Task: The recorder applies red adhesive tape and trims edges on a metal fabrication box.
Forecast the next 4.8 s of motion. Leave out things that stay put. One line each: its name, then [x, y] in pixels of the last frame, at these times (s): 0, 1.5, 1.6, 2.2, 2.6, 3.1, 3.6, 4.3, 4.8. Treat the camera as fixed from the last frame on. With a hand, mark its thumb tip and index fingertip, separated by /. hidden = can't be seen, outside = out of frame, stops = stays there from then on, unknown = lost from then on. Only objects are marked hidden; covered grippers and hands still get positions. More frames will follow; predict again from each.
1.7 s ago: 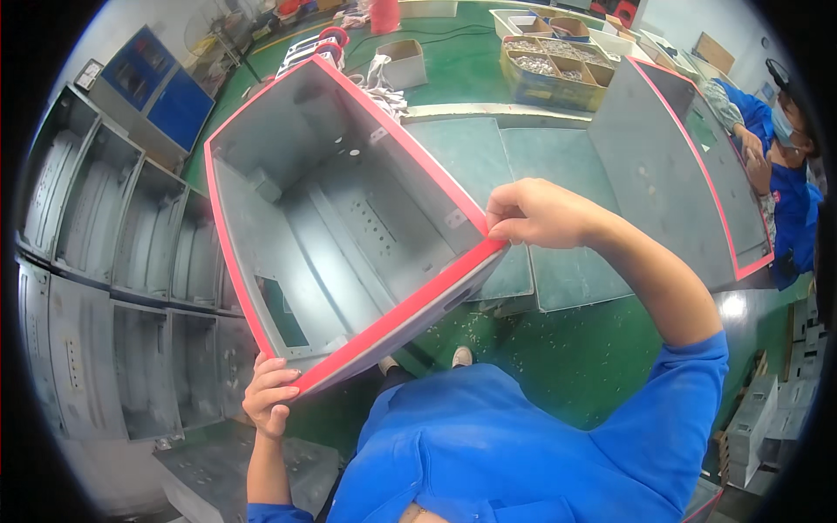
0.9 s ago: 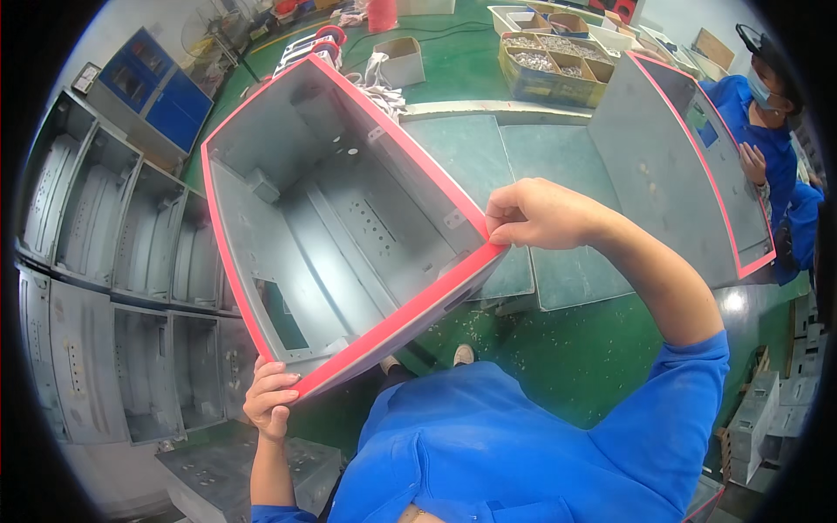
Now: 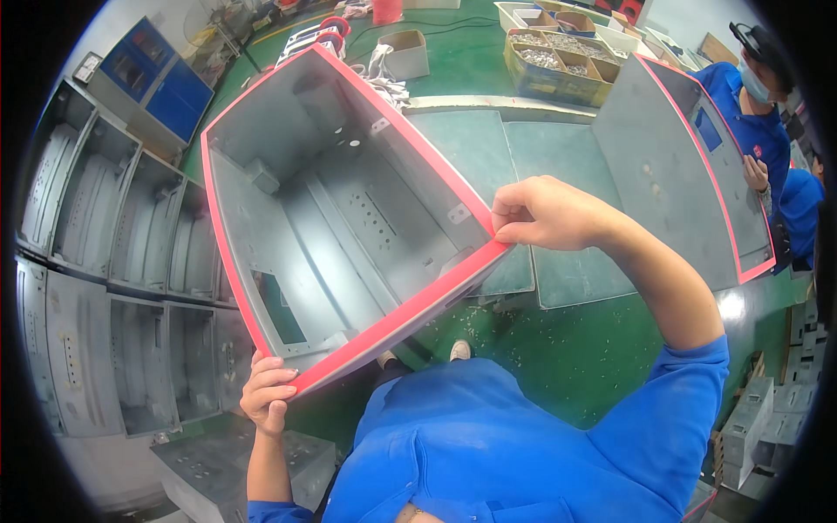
gray metal box with red-taped rim: [343, 222] [341, 224] [340, 225] [336, 231] [318, 232] [273, 240] [274, 235] [305, 225] [277, 211]
left hand: [282, 404]/[293, 390] [283, 402]/[295, 391] [283, 402]/[295, 390] [289, 403]/[298, 390] [309, 411]/[310, 387] [308, 408]/[310, 392] [302, 399]/[308, 386] [305, 408]/[313, 394] [221, 261]/[212, 236]
right hand: [507, 239]/[507, 233] [510, 234]/[510, 223] [510, 229]/[510, 216] [509, 225]/[510, 227] [528, 220]/[528, 220] [434, 349]/[407, 308] [355, 381]/[341, 353] [427, 354]/[419, 316] [289, 406]/[303, 395]

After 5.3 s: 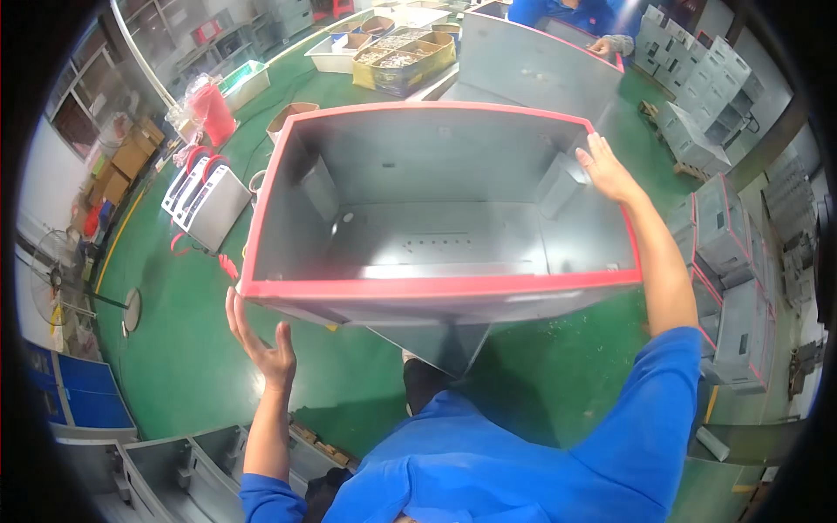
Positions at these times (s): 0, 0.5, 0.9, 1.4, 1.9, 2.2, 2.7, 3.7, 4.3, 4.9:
gray metal box with red-taped rim: [438, 209] [397, 213] [443, 247] [345, 206] [342, 216] [354, 221] [372, 238] [373, 240] [372, 239] [365, 232]
red utility knife: hidden [256, 212] [256, 212] [261, 216] [254, 215] [324, 208] [339, 214] [346, 215] [345, 216] [319, 180]
left hand: [284, 322]/[232, 296] [258, 301]/[251, 256] [275, 242]/[284, 199] [276, 224]/[269, 212] [257, 223]/[261, 214] [328, 217]/[339, 209] [339, 227]/[346, 213] [349, 221]/[352, 210] [349, 221]/[349, 213] [318, 186]/[337, 197]
right hand: [576, 154]/[592, 136] [595, 132]/[600, 131] [680, 236]/[686, 231] [292, 278]/[327, 286] [269, 294]/[301, 311] [283, 279]/[316, 295] [286, 283]/[316, 297] [283, 284]/[314, 297] [283, 283]/[316, 295] [291, 287]/[319, 295]

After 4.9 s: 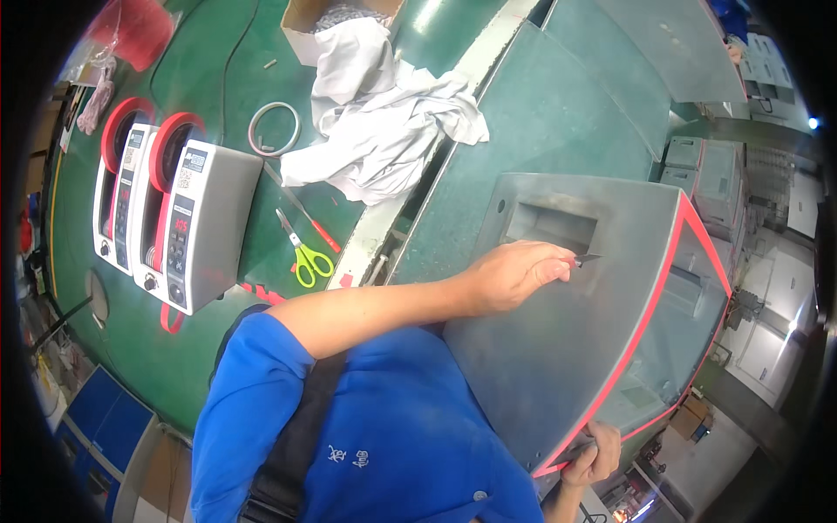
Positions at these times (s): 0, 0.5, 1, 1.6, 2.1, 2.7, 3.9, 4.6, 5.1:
gray metal box with red-taped rim: [591, 314] [591, 316] [592, 318] [594, 318] [681, 378] [689, 390] [652, 336] stops
red utility knife: [568, 263] [547, 264] [515, 244] [558, 280] [402, 283] [699, 452] [626, 304] [632, 303] [632, 306]
left hand: [560, 266]/[564, 264] [538, 269]/[513, 262] [525, 234]/[512, 247] [556, 247]/[536, 260] [458, 314]/[477, 242] [645, 434]/[677, 420] [643, 405]/[648, 387] [643, 412]/[641, 393] [643, 411]/[640, 392]
right hand: [587, 445]/[590, 425] [586, 442]/[590, 426] [586, 442]/[589, 426] [589, 439]/[592, 424] [567, 407]/[611, 388] [689, 426]/[685, 410] [620, 305]/[620, 303] stops

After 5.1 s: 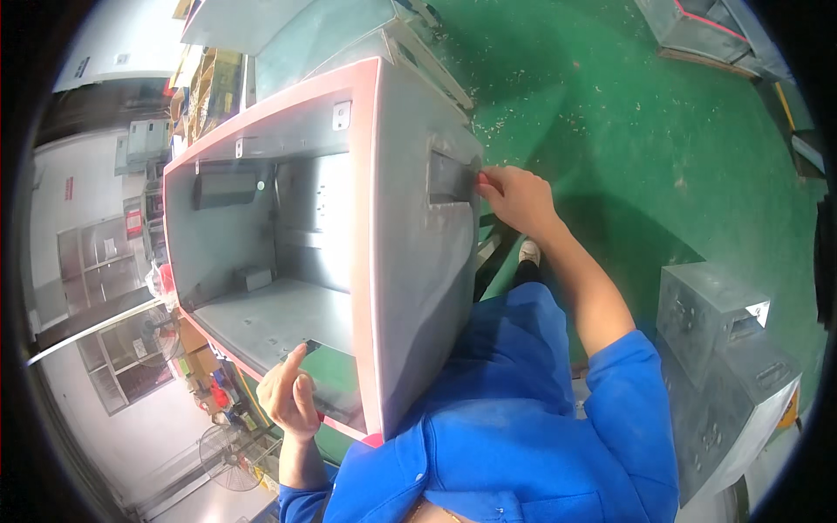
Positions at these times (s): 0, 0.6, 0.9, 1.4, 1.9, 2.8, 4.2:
gray metal box with red-taped rim: [327, 242] [327, 243] [326, 242] [328, 242] [327, 244] [342, 256] [328, 244]
red utility knife: [483, 179] [482, 172] [485, 174] [483, 182] [513, 172] [482, 184] [477, 197]
left hand: [300, 375]/[297, 345] [300, 374]/[299, 345] [299, 374]/[298, 345] [299, 375]/[297, 345] [300, 375]/[296, 347] [295, 377]/[294, 356] [287, 364]/[295, 349]
right hand: [482, 187]/[486, 183] [483, 178]/[488, 176] [483, 179]/[487, 177] [483, 181]/[487, 177] [509, 174]/[506, 171] [486, 186]/[494, 202] [469, 203]/[443, 201]

